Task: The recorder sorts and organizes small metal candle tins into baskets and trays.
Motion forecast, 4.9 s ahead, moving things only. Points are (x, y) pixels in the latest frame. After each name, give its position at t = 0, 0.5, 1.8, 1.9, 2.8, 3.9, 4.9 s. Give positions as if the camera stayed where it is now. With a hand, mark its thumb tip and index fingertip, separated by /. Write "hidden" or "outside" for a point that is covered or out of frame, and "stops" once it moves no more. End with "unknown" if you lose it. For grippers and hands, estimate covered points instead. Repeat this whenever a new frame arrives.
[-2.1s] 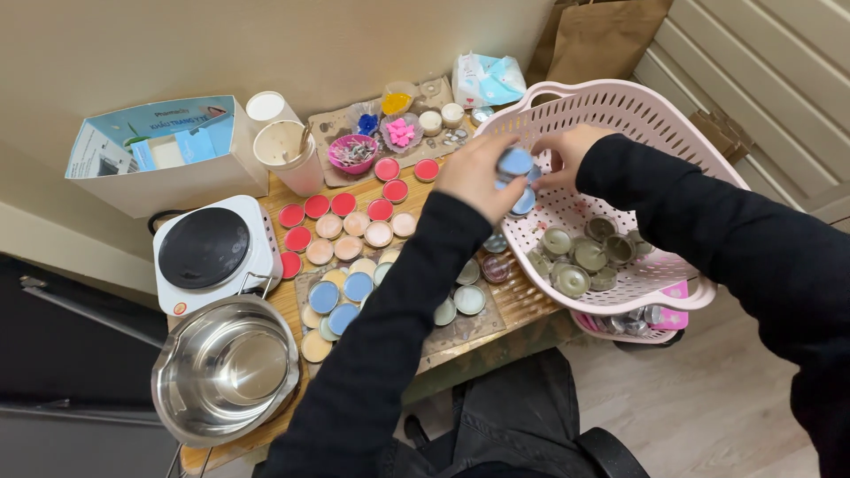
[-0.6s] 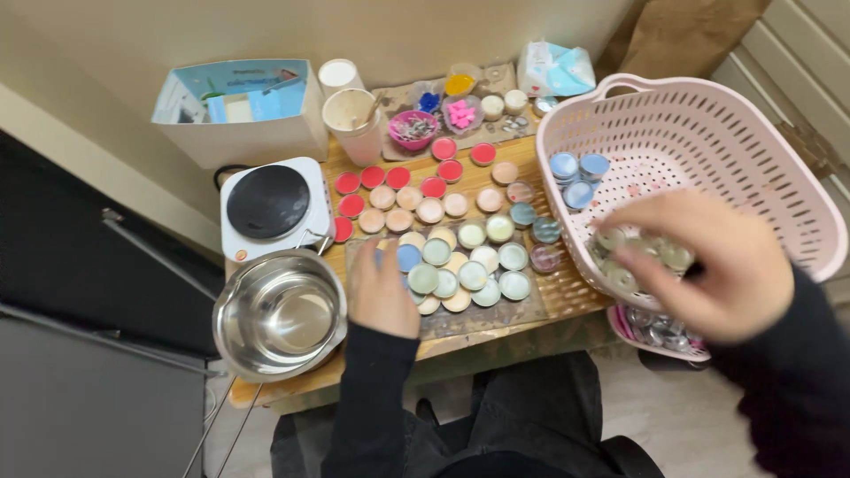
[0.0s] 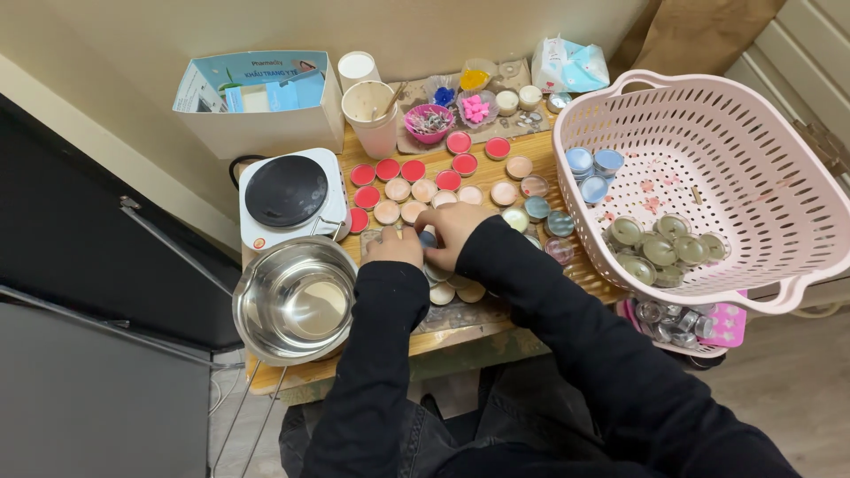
blue candle tin: (428, 239) (424, 237) (655, 196) (631, 165) hidden hidden hidden
bunch of blue candle tins: hidden hidden (498, 241) (496, 247) (613, 153) (611, 169) (630, 167)
pale green candle tin: hidden hidden hidden hidden (633, 162) (808, 174) (829, 211)
left hand: (412, 248)/(405, 234) (406, 247)/(401, 235) (517, 285)/(523, 212) (512, 286)/(514, 216) (628, 179)/(646, 124) (591, 163)/(591, 164) (604, 187)/(607, 186)
right hand: (427, 252)/(421, 233) (416, 256)/(430, 229) (651, 223)/(656, 182) (625, 185)/(633, 152) (658, 139)/(624, 147) outside/(793, 149) outside/(823, 181)

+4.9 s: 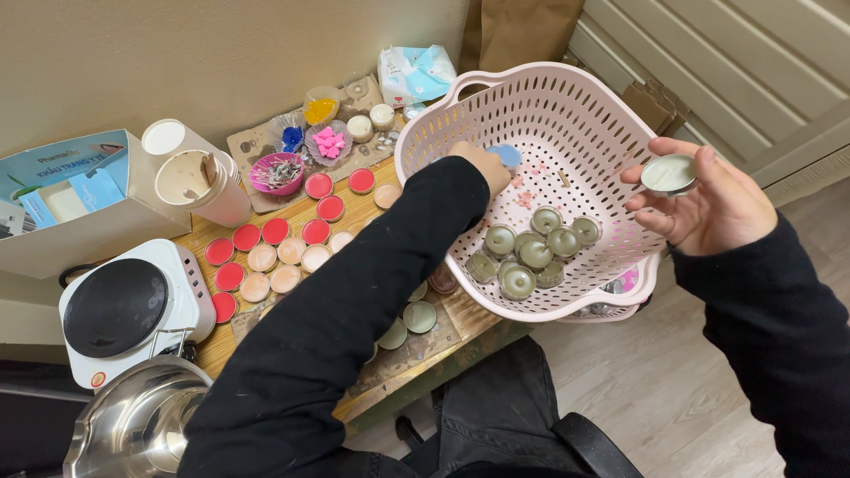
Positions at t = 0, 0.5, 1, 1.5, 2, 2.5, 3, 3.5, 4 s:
bunch of blue candle tins: (503, 158) (495, 158) (494, 163) (469, 171) (466, 173) (465, 174) (461, 168) (493, 177) (493, 182)
pale green candle tin: (668, 174) (631, 165) hidden hidden hidden hidden hidden hidden hidden
left hand: (483, 185)/(489, 182) (476, 195)/(474, 195) (476, 195)/(476, 193) (444, 172)/(450, 155) (446, 175)/(451, 149) (448, 192)/(456, 162) (445, 143)/(448, 140) (467, 199)/(478, 190) (459, 234)/(471, 211)
right hand: (709, 146)/(657, 146) (634, 133)/(608, 155) (536, 185)/(541, 144) (513, 181)/(515, 146) (492, 181)/(485, 148) (493, 186)/(480, 155) (471, 185)/(457, 153) (497, 212)/(492, 177) (500, 213)/(489, 189)

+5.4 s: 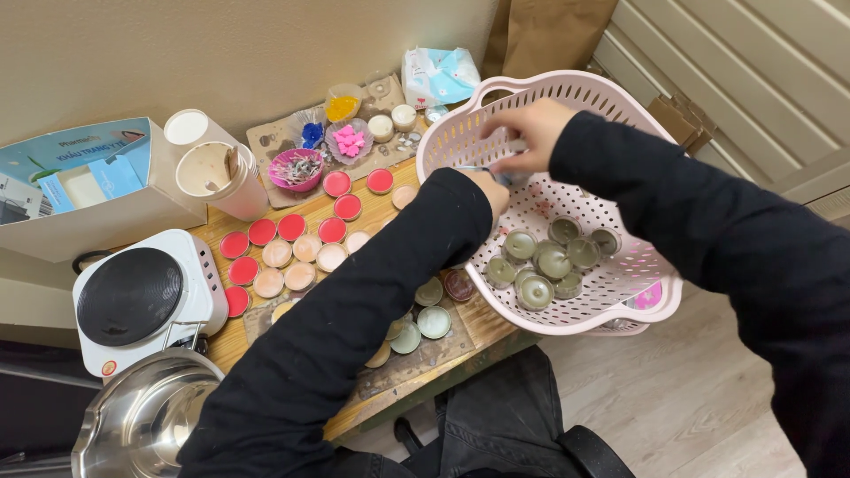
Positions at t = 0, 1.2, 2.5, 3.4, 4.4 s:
bunch of blue candle tins: (505, 177) (454, 177) (469, 200) stops
pale green candle tin: hidden hidden (538, 150) (530, 151) (527, 173)
bunch of sage green candle tins: hidden hidden (325, 346) (325, 346) (347, 349)
left hand: (486, 214)/(486, 210) (463, 255)/(454, 235) (440, 409)/(443, 387) (418, 419)/(421, 395) (360, 371)/(337, 332)
right hand: (501, 174)/(485, 137) (466, 200)/(449, 161) (551, 168)/(523, 141) (542, 168)/(525, 138) (426, 364)/(436, 306)

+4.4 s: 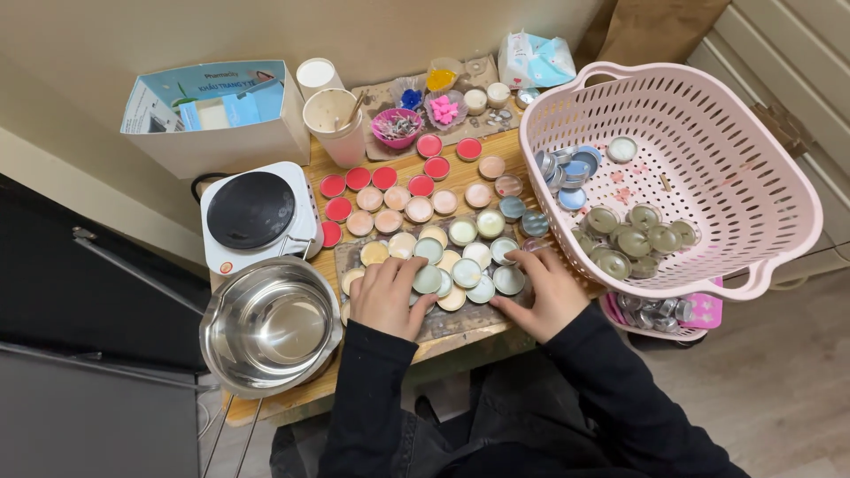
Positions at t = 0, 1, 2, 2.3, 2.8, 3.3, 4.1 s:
bunch of sage green candle tins: (426, 279) (423, 284) (435, 276) (444, 291) (437, 281) (437, 241) hidden
sage green candle tin: (428, 251) (420, 253) (455, 229) (463, 249) (459, 246) (468, 233) (652, 387)
green candle tin with yellow spot: (466, 274) (455, 275) (483, 281) (490, 302) (483, 293) (480, 283) (604, 324)
yellow candle tin: hidden (442, 263) (476, 251) hidden hidden hidden (623, 354)
pale green candle tin: (509, 280) (500, 281) (534, 302) hidden hidden hidden (687, 339)
left hand: (436, 300)/(422, 261) (439, 294)/(424, 270) (448, 291)/(438, 249) (451, 309)/(445, 266) (454, 302)/(443, 259) (454, 254)/(438, 220) (595, 158)/(601, 143)
right hand: (494, 305)/(511, 255) (493, 300)/(508, 263) (549, 290)/(521, 303) (492, 266)/(485, 289) (485, 263)/(477, 277) (485, 253)/(476, 264) (643, 343)/(639, 341)

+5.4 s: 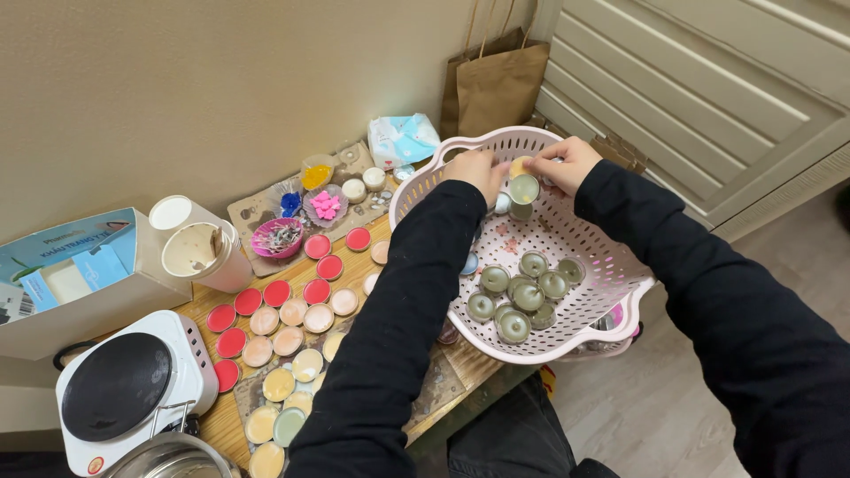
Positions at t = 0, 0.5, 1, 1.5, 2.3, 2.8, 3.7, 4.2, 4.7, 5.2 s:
green candle tin with yellow spot: (523, 189) (523, 185) (491, 194) hidden hidden hidden (467, 218) stops
yellow candle tin: (519, 167) (518, 163) (514, 163) (500, 165) (542, 215) (538, 231) stops
pale green candle tin: hidden (555, 158) (550, 158) (539, 170) hidden hidden hidden hidden hidden hidden
pale green candle tin: hidden hidden hidden hidden hidden hidden (374, 385) (374, 385) (376, 378) (425, 384)
sage green candle tin: hidden hidden hidden hidden hidden hidden hidden (313, 428) (307, 420) (378, 384)
left hand: (501, 171)/(490, 170) (526, 177)/(509, 197) (489, 178)/(482, 176) (511, 183)/(502, 157) (542, 231)/(542, 206) (530, 218)/(530, 210) (341, 341)/(325, 320) (343, 433)/(312, 394) (330, 431)/(294, 402) (398, 404)/(368, 355)
right hand: (525, 162)/(528, 177) (526, 161)/(524, 173) (520, 159)/(525, 173) (530, 136)/(517, 166) (579, 91)/(538, 112) (570, 99)/(534, 119) (441, 418)/(430, 398) (380, 412)/(385, 358) (381, 397)/(388, 357) (438, 409)/(428, 359)

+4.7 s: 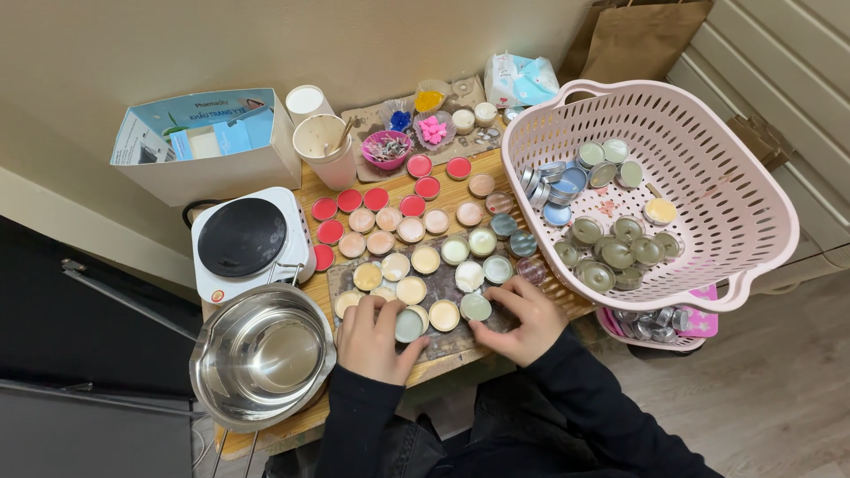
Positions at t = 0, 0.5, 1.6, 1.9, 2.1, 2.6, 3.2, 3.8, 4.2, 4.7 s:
pale green candle tin: (475, 308) (548, 315) (618, 145) (593, 151) (595, 151) stops
sage green candle tin: (408, 325) (500, 304) hidden hidden hidden hidden hidden hidden hidden hidden
sage green candle tin: (371, 326) (371, 326) hidden hidden hidden hidden (377, 310) (387, 304) (486, 348) (506, 361)
left hand: (425, 341)/(400, 306) (513, 328)/(499, 275) (448, 316)/(423, 277) (409, 336)/(389, 291) (382, 347)/(376, 298) (371, 323)/(362, 294) (371, 328)/(357, 301) (391, 326)/(368, 300) (485, 366)/(473, 326) (506, 386)/(501, 345)
right hand: (475, 326)/(488, 293) (552, 342)/(555, 295) (613, 163)/(608, 133) (591, 167)/(589, 137) (593, 168)/(599, 122) (505, 294)/(499, 264) (495, 302)/(511, 268) (493, 288)/(508, 256) (493, 293)/(508, 255) (495, 303)/(505, 276)

